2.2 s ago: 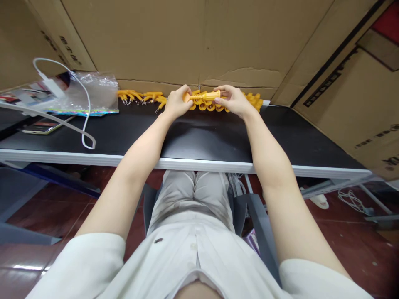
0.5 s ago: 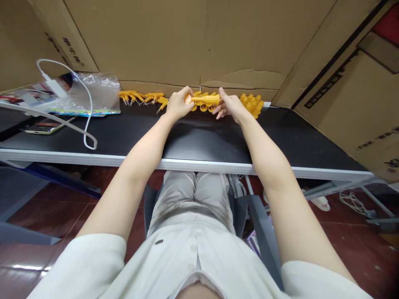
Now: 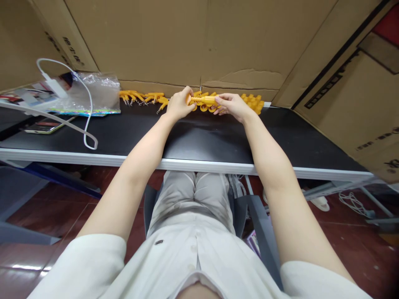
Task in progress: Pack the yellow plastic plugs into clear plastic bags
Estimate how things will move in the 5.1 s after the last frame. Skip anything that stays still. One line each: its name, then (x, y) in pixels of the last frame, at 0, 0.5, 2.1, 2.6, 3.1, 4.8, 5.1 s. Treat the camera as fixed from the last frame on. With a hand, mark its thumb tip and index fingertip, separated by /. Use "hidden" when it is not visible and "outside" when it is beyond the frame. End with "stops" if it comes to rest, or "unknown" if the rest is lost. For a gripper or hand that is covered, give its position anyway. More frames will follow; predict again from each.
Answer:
yellow plastic corkscrew: (204, 100) (204, 98) (240, 86) (227, 87) (224, 97) stops
yellow T-handle with metal screw: hidden hidden hidden hidden (163, 106) (168, 105) (170, 96)
left hand: (196, 104)/(193, 98) (196, 104)/(193, 97) (187, 104)/(188, 105) (189, 106)/(191, 108) (190, 107)/(192, 109) (171, 111)/(166, 100) (176, 102)/(170, 91)
right hand: (209, 95)/(212, 100) (210, 90)/(213, 100) (245, 88)/(248, 81) (226, 96)/(227, 85) (219, 104)/(221, 85) unknown

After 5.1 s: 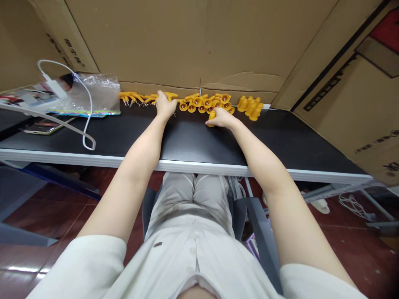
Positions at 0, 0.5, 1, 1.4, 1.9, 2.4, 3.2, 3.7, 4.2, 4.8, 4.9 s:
yellow T-handle with metal screw: (170, 97) (181, 88) (184, 93) (185, 92) (193, 104) (192, 103) (193, 106) (189, 102) (190, 99) stops
yellow plastic corkscrew sleeve: (212, 119) (204, 115) (205, 112) (207, 108) (212, 107) (211, 106) (211, 109) (209, 103) (211, 100) stops
left hand: (176, 103)/(170, 93) (192, 95)/(183, 88) (198, 95)/(189, 89) (181, 76)/(193, 88) (194, 111)/(197, 99) (191, 114)/(195, 101) (190, 115)/(196, 104) (189, 111)/(193, 99) (189, 109)/(195, 96) (193, 106)/(193, 97) (193, 106)/(193, 96)
right hand: (207, 124)/(211, 119) (202, 123)/(201, 115) (202, 118)/(203, 116) (204, 113)/(205, 110) (210, 111)/(209, 108) (207, 111)/(207, 106) (207, 114)/(206, 105) (203, 106)/(209, 102) (218, 84)/(211, 109) (215, 83)/(215, 103) (215, 83)/(215, 102)

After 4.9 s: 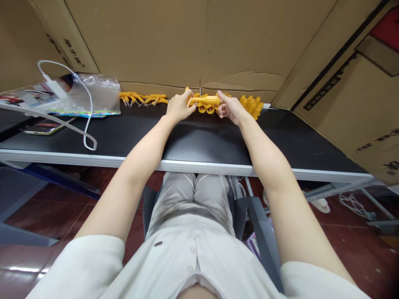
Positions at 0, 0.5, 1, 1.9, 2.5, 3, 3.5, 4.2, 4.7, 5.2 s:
yellow T-handle with metal screw: (190, 97) (191, 97) (191, 97) (190, 96) (190, 96) (190, 94) (194, 92) (200, 96) (199, 91) (220, 73)
yellow plastic corkscrew sleeve: (211, 100) (211, 100) (211, 99) (211, 99) (209, 99) (211, 98) (215, 99) (220, 98) (220, 93) (234, 81)
left hand: (193, 106)/(193, 96) (192, 105)/(193, 96) (193, 106)/(192, 97) (195, 105)/(194, 95) (192, 103)/(194, 94) (192, 102)/(194, 92) (195, 104)/(198, 92) (199, 109)/(198, 88) (198, 105)/(197, 89) (197, 111)/(198, 113)
right hand: (214, 83)/(215, 102) (216, 80)/(214, 100) (213, 85)/(211, 101) (214, 80)/(213, 96) (208, 86)/(213, 97) (211, 80)/(212, 95) (218, 80)/(217, 98) (228, 84)/(223, 95) (228, 75)/(222, 92) (225, 76)/(226, 77)

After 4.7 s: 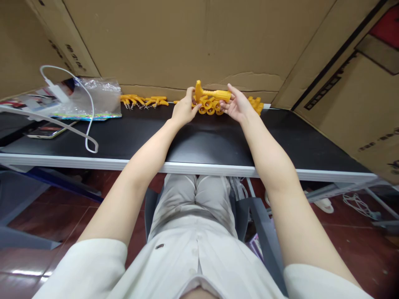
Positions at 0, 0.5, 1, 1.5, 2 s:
yellow T-handle with metal screw: (199, 92) (220, 75) (216, 84) (214, 89) (210, 97)
yellow plastic corkscrew sleeve: (220, 95) (234, 83) (221, 92) (219, 97) (217, 101)
left hand: (198, 106)/(197, 91) (197, 112)/(199, 114) stops
right hand: (227, 77)/(222, 93) (225, 77)/(226, 78) (216, 94)/(218, 90) (215, 98)/(217, 94) (217, 102)/(215, 98)

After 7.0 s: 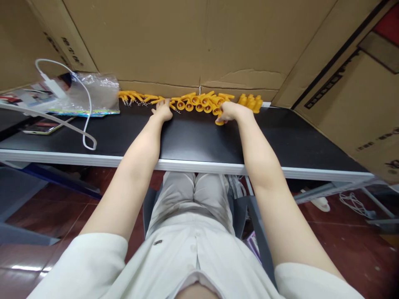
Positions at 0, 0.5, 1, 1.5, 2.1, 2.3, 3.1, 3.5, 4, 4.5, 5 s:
yellow T-handle with metal screw: (167, 105) (170, 112) (183, 112) (186, 110) (187, 94) (185, 94) (188, 95) (186, 94) (187, 95) (187, 95) (207, 73)
yellow plastic corkscrew sleeve: (221, 120) (207, 115) (209, 112) (207, 111) (208, 99) (207, 96) (209, 95) (206, 94) (207, 95) (208, 95) (227, 78)
left hand: (171, 118)/(174, 103) (175, 115)/(171, 108) (179, 119)/(182, 114) (181, 115)/(183, 110) (186, 100)/(189, 90) (186, 99)/(187, 89) (188, 100)/(190, 89) (189, 100)/(188, 89) (190, 100)/(188, 91) (190, 100)/(190, 90) (194, 104)/(191, 78)
right hand: (212, 125)/(219, 119) (204, 123)/(207, 117) (214, 116)/(209, 112) (209, 117)/(206, 111) (203, 105)/(202, 99) (202, 103)/(206, 92) (217, 76)/(210, 105) (208, 96)/(211, 88) (207, 95)/(209, 93) (209, 92)/(212, 94) (224, 73)/(229, 77)

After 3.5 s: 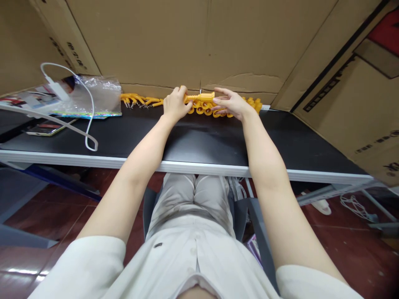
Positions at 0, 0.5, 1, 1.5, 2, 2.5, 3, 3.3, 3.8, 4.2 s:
yellow T-handle with metal screw: (187, 97) (188, 98) (189, 98) (208, 77) (211, 90) (206, 96) stops
yellow plastic corkscrew sleeve: (207, 97) (208, 98) (208, 98) (227, 82) (216, 99) (212, 101) stops
left hand: (190, 102)/(189, 92) (191, 102)/(190, 94) (191, 103)/(191, 93) (195, 107)/(192, 82) (192, 110)/(195, 92) (193, 113)/(196, 97) (193, 113)/(198, 97) (193, 114)/(196, 105) (184, 111)/(185, 109) (166, 100)/(155, 108)
right hand: (209, 99)/(211, 91) (208, 98)/(210, 96) (210, 95)/(213, 97) (224, 77)/(229, 81) (212, 105)/(209, 94) (212, 110)/(207, 97) (210, 110)/(208, 102) (240, 100)/(239, 91) (243, 116)/(250, 102) (251, 114)/(253, 105)

